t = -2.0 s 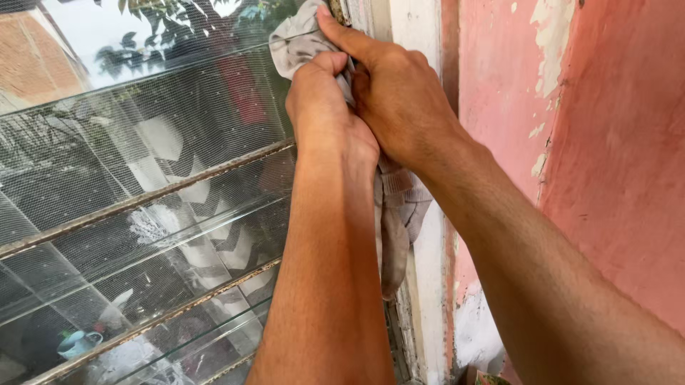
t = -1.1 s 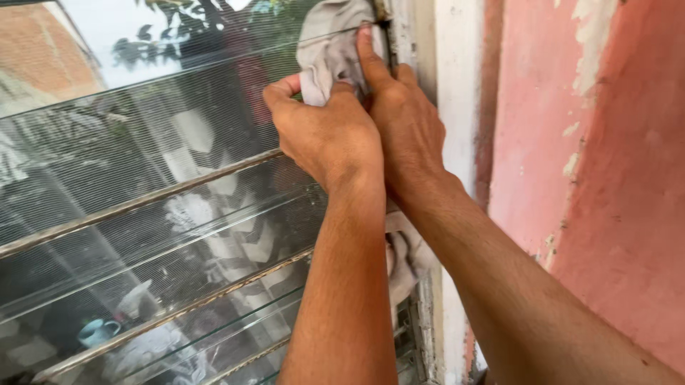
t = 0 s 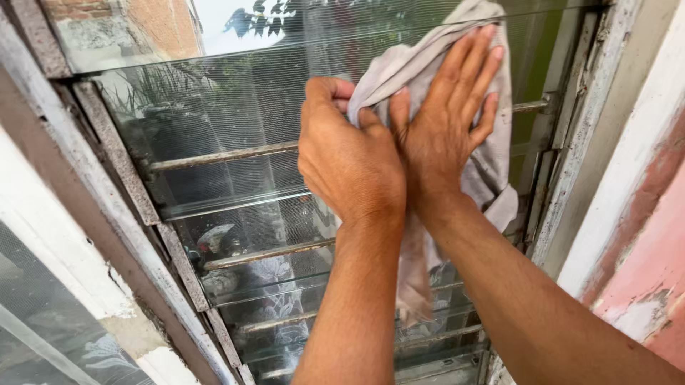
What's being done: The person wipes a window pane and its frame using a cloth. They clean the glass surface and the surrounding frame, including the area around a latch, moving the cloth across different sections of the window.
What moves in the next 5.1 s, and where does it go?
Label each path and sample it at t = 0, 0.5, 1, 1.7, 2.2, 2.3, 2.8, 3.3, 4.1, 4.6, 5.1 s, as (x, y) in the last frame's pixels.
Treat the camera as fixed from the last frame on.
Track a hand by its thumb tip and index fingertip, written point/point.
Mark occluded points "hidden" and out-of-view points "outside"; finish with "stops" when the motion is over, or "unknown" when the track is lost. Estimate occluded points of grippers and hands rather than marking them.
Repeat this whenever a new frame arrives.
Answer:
light grey cloth: (423, 91) (328, 150) (241, 184) (204, 192) (209, 195) (193, 202) (334, 170) (417, 163) (457, 210) (424, 203) (480, 184)
left hand: (362, 113)/(347, 98) (209, 162)/(182, 142) (82, 151)/outside (85, 165)/outside (135, 189)/(33, 155) (156, 194)/(73, 163) (279, 178)/(223, 150) (343, 172)/(321, 190) (336, 153)/(349, 163) (345, 167)/(356, 165) (463, 174)/(421, 182)
right hand: (398, 84)/(468, 32) (316, 100)/(378, 61) (153, 123)/(223, 74) (111, 155)/(102, 98) (112, 162)/(111, 94) (129, 161)/(119, 102) (321, 127)/(311, 69) (395, 120)/(404, 60) (524, 155)/(548, 142) (459, 150)/(455, 140) (509, 164)/(497, 150)

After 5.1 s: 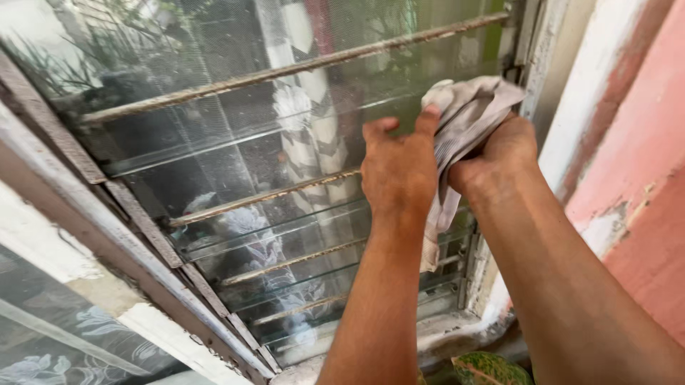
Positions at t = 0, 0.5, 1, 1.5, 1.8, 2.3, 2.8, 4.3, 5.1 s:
light grey cloth: (458, 123) (496, 85) (517, 84) (488, 96) (499, 88) (501, 96) (501, 86) (297, 197) (167, 197)
left hand: (439, 111)/(398, 124) (491, 118)/(495, 86) (528, 101)/(511, 72) (525, 126)/(483, 96) (517, 113)/(485, 91) (512, 116)/(485, 104) (503, 107)/(474, 94) (141, 218)/(22, 183) (122, 221)/(58, 180)
right hand: (490, 101)/(478, 86) (500, 97)/(501, 105) (474, 105)/(482, 83) (503, 95)/(505, 81) (493, 104)/(509, 87) (515, 91)/(517, 95) (499, 101)/(507, 100) (291, 129)/(295, 130) (151, 153)/(151, 160)

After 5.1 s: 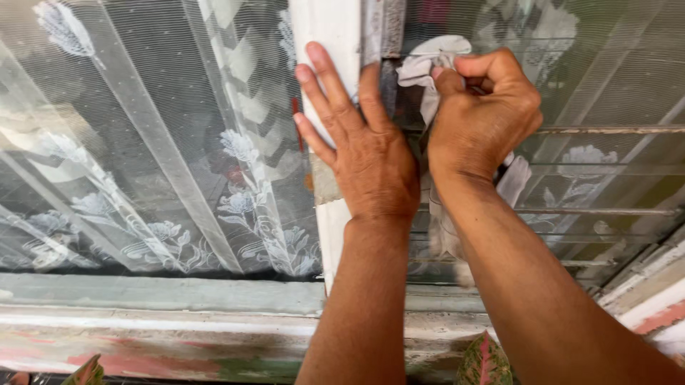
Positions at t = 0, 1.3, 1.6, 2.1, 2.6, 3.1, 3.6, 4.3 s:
light grey cloth: (437, 118) (418, 116) (447, 106) (549, 106) outside outside outside (604, 196)
left hand: (380, 127)/(369, 64) (389, 121)/(368, 66) (443, 139)/(433, 73) (538, 164)/(536, 85) (657, 157)/outside outside (666, 205)/(654, 169) (540, 222)/(525, 217)
right hand: (444, 68)/(456, 74) (424, 70)/(442, 76) (454, 76)/(473, 83) (563, 82)/(582, 90) outside outside outside outside

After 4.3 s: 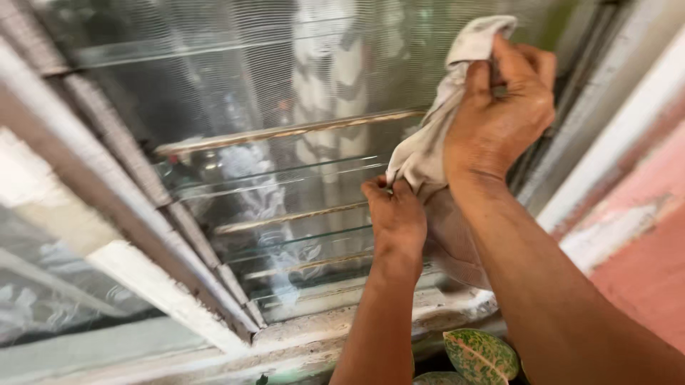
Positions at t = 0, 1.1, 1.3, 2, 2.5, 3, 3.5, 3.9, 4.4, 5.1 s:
light grey cloth: (433, 144) (280, 167) (269, 155) (192, 187) (182, 186) (199, 186) (225, 192) (250, 169) (401, 171) (466, 133)
left hand: (392, 184)/(383, 181) (285, 166)/(294, 157) (260, 168)/(273, 163) (211, 188)/(230, 174) (193, 190)/(215, 176) (204, 196)/(223, 187) (226, 193)/(239, 184) (267, 183)/(262, 179) (361, 166)/(362, 156) (456, 148)/(458, 150)
right hand: (483, 63)/(494, 28) (257, 124)/(234, 116) (245, 87)/(224, 70) (138, 150)/(112, 141) (129, 130)/(105, 127) (150, 116)/(128, 109) (201, 153)/(173, 145) (238, 134)/(214, 122) (452, 128)/(449, 111) (502, 97)/(506, 77)

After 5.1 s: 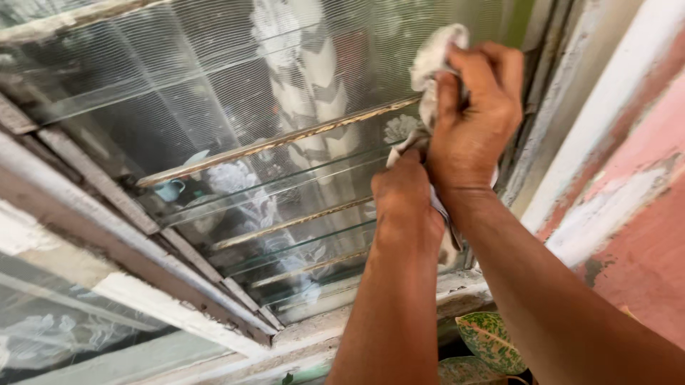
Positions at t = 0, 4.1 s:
light grey cloth: (428, 128) (198, 192)
left hand: (423, 144)/(428, 144) (168, 205)/(186, 195)
right hand: (455, 90)/(453, 70) (204, 120)/(208, 127)

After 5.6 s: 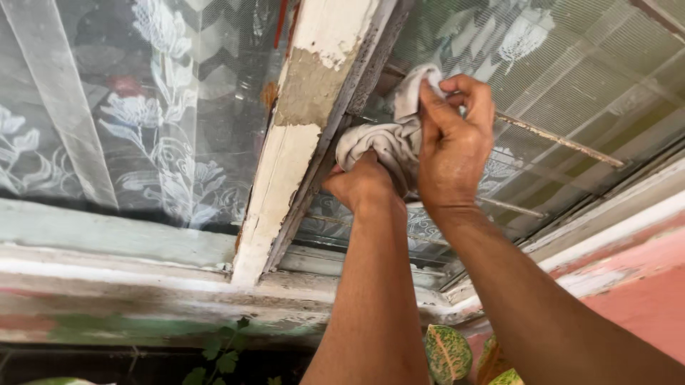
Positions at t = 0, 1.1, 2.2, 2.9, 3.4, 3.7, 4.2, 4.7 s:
light grey cloth: (394, 139) (404, 131) (527, 165) (546, 193) (547, 211) (585, 201) (574, 208) (551, 203)
left hand: (374, 147)/(350, 156) (365, 152)/(340, 162) (468, 168)/(453, 170) (521, 194)/(507, 188) (552, 200)/(534, 192) (593, 198)/(563, 178) (565, 198)/(555, 179) (549, 160)/(520, 169)
right hand: (425, 99)/(416, 75) (447, 82)/(440, 55) (600, 123)/(624, 99) (602, 184)/(620, 188) (601, 199)/(591, 202) (621, 209)/(617, 205) (626, 207)/(620, 195) (633, 208)/(595, 180)

